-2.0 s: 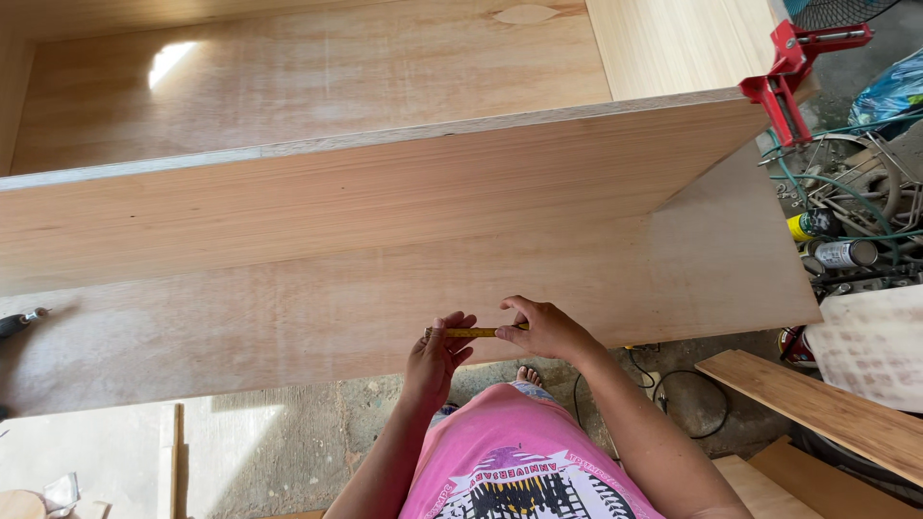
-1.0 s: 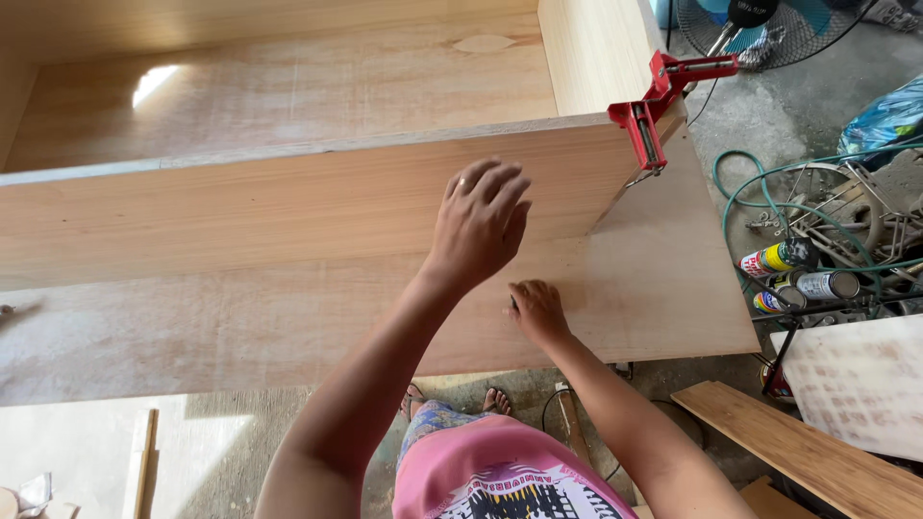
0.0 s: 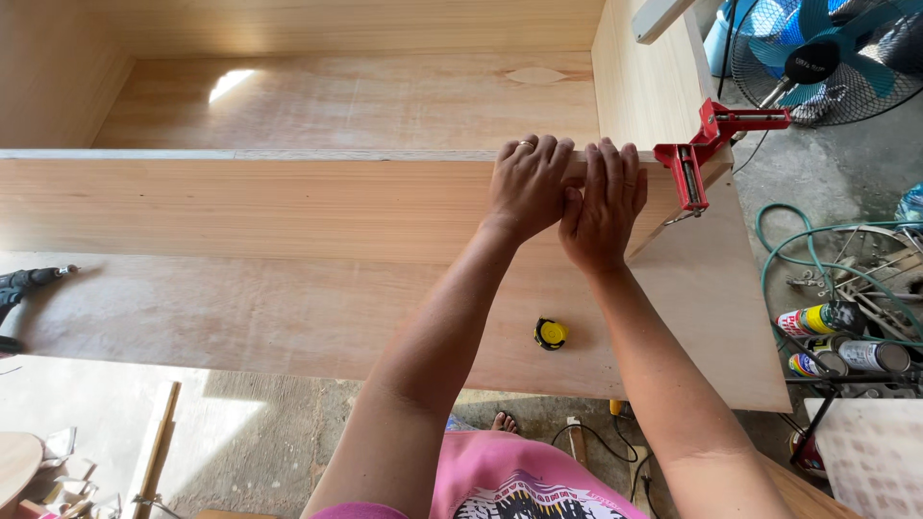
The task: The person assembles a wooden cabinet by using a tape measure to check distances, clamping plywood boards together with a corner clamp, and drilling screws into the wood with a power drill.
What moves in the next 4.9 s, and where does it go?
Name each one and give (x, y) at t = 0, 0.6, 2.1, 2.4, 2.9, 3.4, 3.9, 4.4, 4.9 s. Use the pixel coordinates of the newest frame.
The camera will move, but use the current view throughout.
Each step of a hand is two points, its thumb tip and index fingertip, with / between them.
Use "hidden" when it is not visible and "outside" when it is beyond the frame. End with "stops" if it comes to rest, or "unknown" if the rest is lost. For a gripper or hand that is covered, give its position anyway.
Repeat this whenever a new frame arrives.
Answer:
left hand: (569, 197)/(566, 149) (566, 197)/(566, 149) (648, 140)/(644, 135) (706, 100)/(680, 121) (694, 94)/(691, 108) (711, 252)/(707, 264) (490, 363)/(496, 359) (370, 387)/(371, 387) (231, 376)/(238, 375)
right hand: (566, 191)/(589, 147) (569, 191)/(590, 148) (605, 219)/(632, 186) (724, 196)/(731, 183) (738, 215)/(736, 207) (774, 248)/(768, 241) (502, 359)/(494, 360) (365, 397)/(355, 402) (221, 390)/(220, 379)

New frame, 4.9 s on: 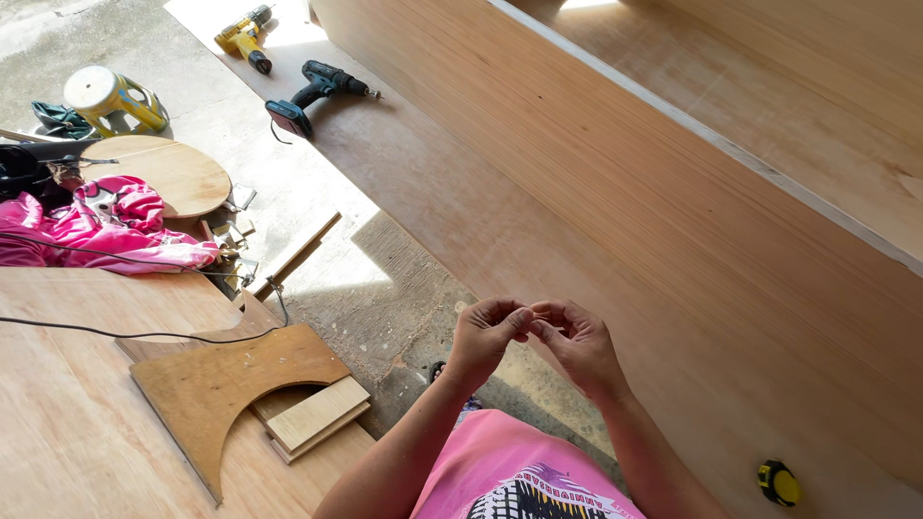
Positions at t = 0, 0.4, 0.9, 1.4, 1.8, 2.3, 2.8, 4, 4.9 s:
left hand: (531, 310)/(530, 311) (415, 259)/(416, 254) (298, 212)/(303, 221) (293, 146)/(299, 143) (367, 158)/(381, 154) (406, 187)/(420, 184) (427, 183)/(440, 182) (424, 199)/(434, 197) outside
right hand: (529, 322)/(529, 310) (417, 264)/(410, 255) (301, 204)/(297, 209) (300, 102)/(293, 100) (461, 144)/(460, 138) (551, 112)/(553, 93) (524, 139)/(531, 130) (438, 223)/(437, 206) outside

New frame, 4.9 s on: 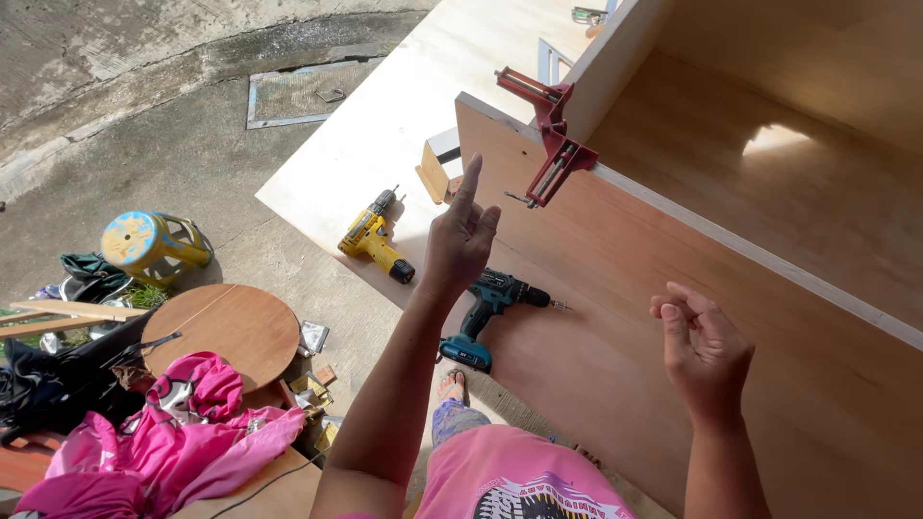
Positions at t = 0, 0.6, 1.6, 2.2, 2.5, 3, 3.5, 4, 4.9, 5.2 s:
left hand: (493, 210)/(476, 159) (485, 168)/(480, 98) (502, 157)/(505, 101) (498, 158)/(501, 101) (498, 159)/(499, 100) (501, 182)/(473, 113) (487, 176)/(468, 110) (479, 150)/(470, 109) (446, 200)/(442, 225) (458, 359)/(459, 333)
right hand: (668, 306)/(668, 287) (576, 298)/(573, 288) (523, 315)/(515, 308) (521, 321)/(513, 312) (521, 321)/(513, 311) (516, 324)/(508, 313) (508, 325)/(500, 316) (506, 323)/(497, 313) (509, 330)/(499, 323) (489, 359)/(485, 347)

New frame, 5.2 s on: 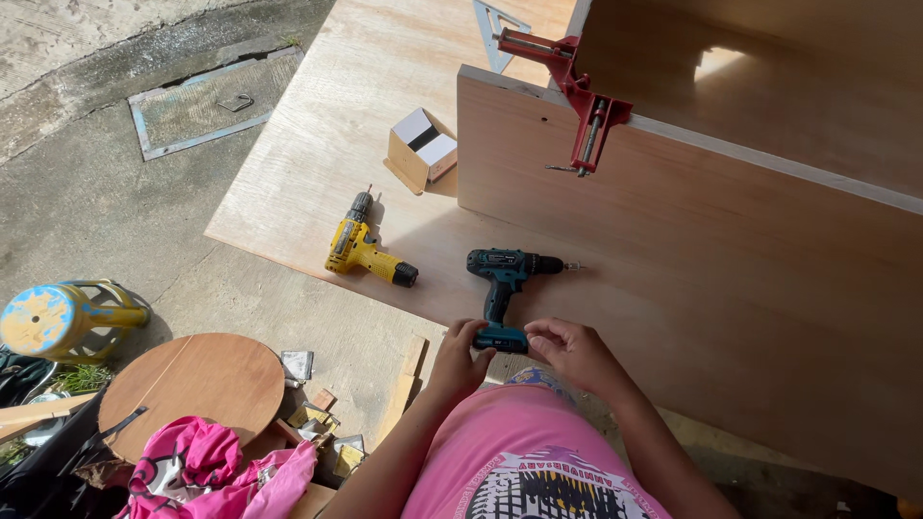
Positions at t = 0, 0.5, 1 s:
left hand: (491, 348)/(485, 322) (495, 382)/(485, 356) (471, 359)/(468, 342)
right hand: (536, 340)/(526, 330) (516, 354)/(509, 343) (482, 310)/(491, 280)

